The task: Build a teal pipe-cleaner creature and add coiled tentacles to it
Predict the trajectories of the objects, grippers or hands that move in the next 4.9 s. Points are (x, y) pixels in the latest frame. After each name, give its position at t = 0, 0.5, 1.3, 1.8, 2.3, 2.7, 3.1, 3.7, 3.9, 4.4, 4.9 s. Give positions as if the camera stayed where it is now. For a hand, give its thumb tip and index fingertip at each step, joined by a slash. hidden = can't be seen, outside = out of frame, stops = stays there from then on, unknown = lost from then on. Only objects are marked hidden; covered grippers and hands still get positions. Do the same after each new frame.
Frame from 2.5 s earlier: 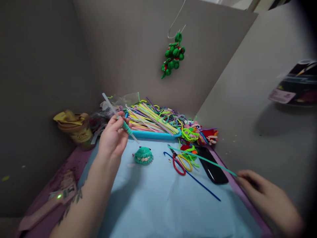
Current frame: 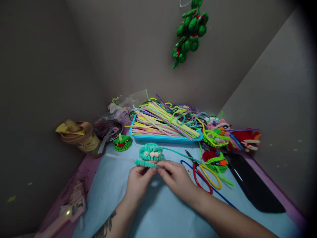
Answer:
teal pipe-cleaner creature head: (151, 153) (145, 152) (138, 151) (146, 150) (156, 161) (142, 149) (141, 150) (142, 151) (134, 148) (132, 148) (130, 147)
coiled teal pipe cleaner: (146, 164) (142, 165) (137, 159) (167, 154) (170, 154) (164, 155) (154, 166) (154, 167) (151, 163) (148, 162) (148, 161)
translucent glue stick: (132, 161) (128, 163) hidden hidden hidden (152, 168) stops
left hand: (158, 167)/(157, 163) (150, 166)/(149, 165) (146, 162)/(145, 159) (153, 167)/(155, 161) (144, 157)/(144, 152) (144, 158)/(140, 148) (151, 163)/(141, 148) (149, 162)/(139, 148) (143, 160)/(132, 147) (140, 159)/(129, 146) (137, 158)/(125, 146)
right hand: (159, 169)/(154, 169) (158, 173)/(154, 176) (162, 169)/(156, 161) (165, 152)/(162, 153) (168, 150)/(165, 153) (160, 156)/(156, 151) (155, 169)/(151, 165) (153, 170)/(147, 164) (155, 167)/(152, 158) (156, 162)/(157, 161) (159, 159)/(160, 159)

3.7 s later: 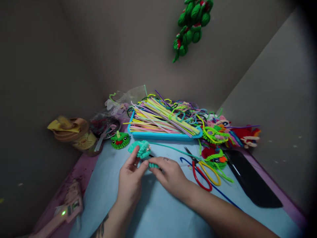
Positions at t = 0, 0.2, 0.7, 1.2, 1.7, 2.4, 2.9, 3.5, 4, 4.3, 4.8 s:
teal pipe-cleaner creature head: (140, 149) (132, 146) (130, 146) (128, 145) (132, 147) (142, 149) stops
coiled teal pipe cleaner: (154, 165) (150, 161) (147, 160) (147, 159) (155, 164) (156, 166) (157, 166) (155, 165) (158, 167) stops
left hand: (148, 160)/(138, 146) (142, 158)/(130, 145) (139, 157)/(127, 144) (135, 156)/(123, 144) (144, 161)/(131, 146) (149, 163)/(140, 148) (148, 162)/(138, 148) (150, 163)/(140, 147) (150, 164)/(142, 148) (151, 166)/(143, 150) (151, 165)/(144, 150)
right hand: (152, 168)/(146, 162) (154, 166)/(151, 155) (155, 160)/(157, 159) (159, 157)/(160, 157) (153, 166)/(151, 158) (154, 163)/(152, 159) (152, 166)/(151, 163) (154, 166)/(151, 164) (153, 167)/(149, 165) (154, 167)/(150, 166) (156, 166)/(153, 168)

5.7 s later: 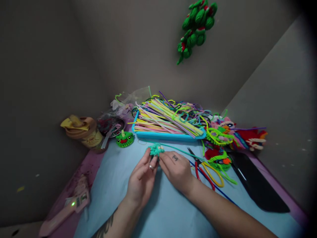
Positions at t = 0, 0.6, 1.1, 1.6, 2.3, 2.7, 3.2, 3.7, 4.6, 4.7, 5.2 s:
teal pipe-cleaner creature head: (156, 149) (149, 150) (150, 151) (149, 151) (148, 150) (152, 150) (151, 154) (144, 151) (145, 151) (146, 151) (149, 153)
coiled teal pipe cleaner: (162, 162) (163, 162) (164, 162) (163, 163) (163, 162) (163, 161) (163, 163) (162, 174) (159, 160) (160, 160) (162, 161)
left hand: (149, 163)/(151, 149) (151, 165)/(150, 151) (151, 164)/(149, 150) (151, 163)/(147, 150) (149, 162)/(147, 149) (151, 161)/(147, 148) (149, 156)/(145, 149) (145, 157)/(141, 149) (146, 156)/(138, 147) (148, 156)/(139, 147) (151, 159)/(144, 149)
right hand: (161, 160)/(156, 155) (160, 159)/(157, 160) (159, 159)/(156, 159) (158, 160)/(154, 160) (158, 161)/(153, 159) (160, 159)/(157, 159) (159, 161)/(156, 161) stops

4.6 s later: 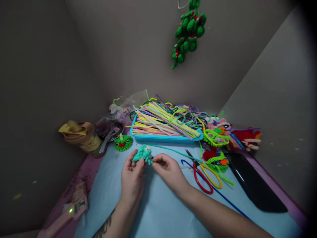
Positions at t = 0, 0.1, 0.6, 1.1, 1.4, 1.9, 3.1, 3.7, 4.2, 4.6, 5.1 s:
teal pipe-cleaner creature head: (143, 154) (143, 154) (146, 156) (147, 157) (143, 154) (142, 154) (139, 152) (140, 157) (141, 159) (142, 159) (151, 157)
coiled teal pipe cleaner: (157, 163) (158, 163) (159, 164) (155, 162) (153, 161) (157, 164) (146, 161) (141, 166) (142, 169) (143, 171) (152, 167)
left hand: (144, 159)/(136, 150) (145, 160)/(137, 151) (148, 162)/(142, 152) (148, 162)/(144, 153) (140, 159)/(138, 154) (145, 161)/(136, 153) (134, 158)/(130, 150) (130, 157)/(132, 154) (131, 161)/(134, 155) (131, 163)/(134, 153) (141, 164)/(144, 153)
right hand: (152, 164)/(153, 163) (153, 163)/(153, 162) (155, 163)/(153, 161) (156, 163)/(154, 163) (153, 166)/(151, 159) (153, 166)/(151, 162) (156, 163)/(156, 160) (153, 167)/(156, 163) (155, 165)/(156, 166) (158, 162)/(159, 165) (163, 156)/(165, 158)

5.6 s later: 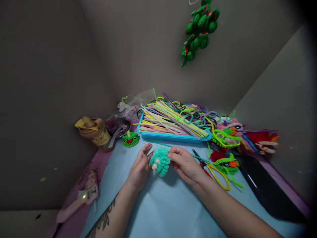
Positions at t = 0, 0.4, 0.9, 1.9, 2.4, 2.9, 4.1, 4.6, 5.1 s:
teal pipe-cleaner creature head: (160, 161) (158, 166) (153, 161) (152, 159) (153, 160) (153, 160) (153, 162) stops
coiled teal pipe cleaner: (164, 168) (164, 174) (158, 168) (157, 164) (157, 165) (157, 166) (156, 169) stops
left hand: (146, 153)/(151, 146) (161, 174)/(160, 151) (162, 172)/(153, 150) (159, 167)/(147, 147) (161, 168)/(148, 148) (161, 168)/(148, 148) (162, 173)/(150, 151) (163, 173)/(152, 149) (165, 175)/(153, 148)
right hand: (167, 154)/(172, 157) (163, 163)/(167, 164) (166, 162)/(163, 166) (163, 165)/(157, 156) (165, 162)/(163, 162) (164, 161)/(163, 163) (162, 161)/(161, 163) (161, 163)/(161, 165) (161, 163)/(164, 167)

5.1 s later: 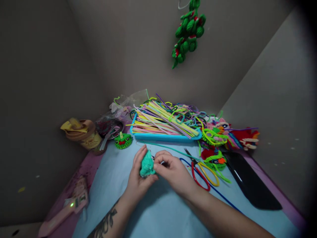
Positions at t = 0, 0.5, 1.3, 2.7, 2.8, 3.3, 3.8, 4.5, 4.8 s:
teal pipe-cleaner creature head: (147, 164) (150, 164) (151, 164) (143, 153) (143, 154) (141, 151) (142, 149) (146, 154) (147, 155)
coiled teal pipe cleaner: (150, 171) (157, 174) (156, 172) (147, 162) (146, 162) (147, 160) (147, 162) (149, 164) (149, 165)
left hand: (157, 176)/(146, 150) (151, 173)/(150, 149) (140, 161)/(144, 144) (137, 165)/(133, 148) (138, 164)/(133, 149) (135, 160)/(131, 146) (137, 160)/(132, 142) (139, 166)/(137, 147) (143, 169)/(140, 146)
right hand: (153, 164)/(156, 169) (155, 162)/(156, 167) (157, 157)/(159, 160) (158, 159)/(158, 149) (157, 159)/(158, 151) (159, 157)/(160, 156) (158, 159)/(160, 157) (160, 154)/(162, 152) (159, 157)/(160, 154)

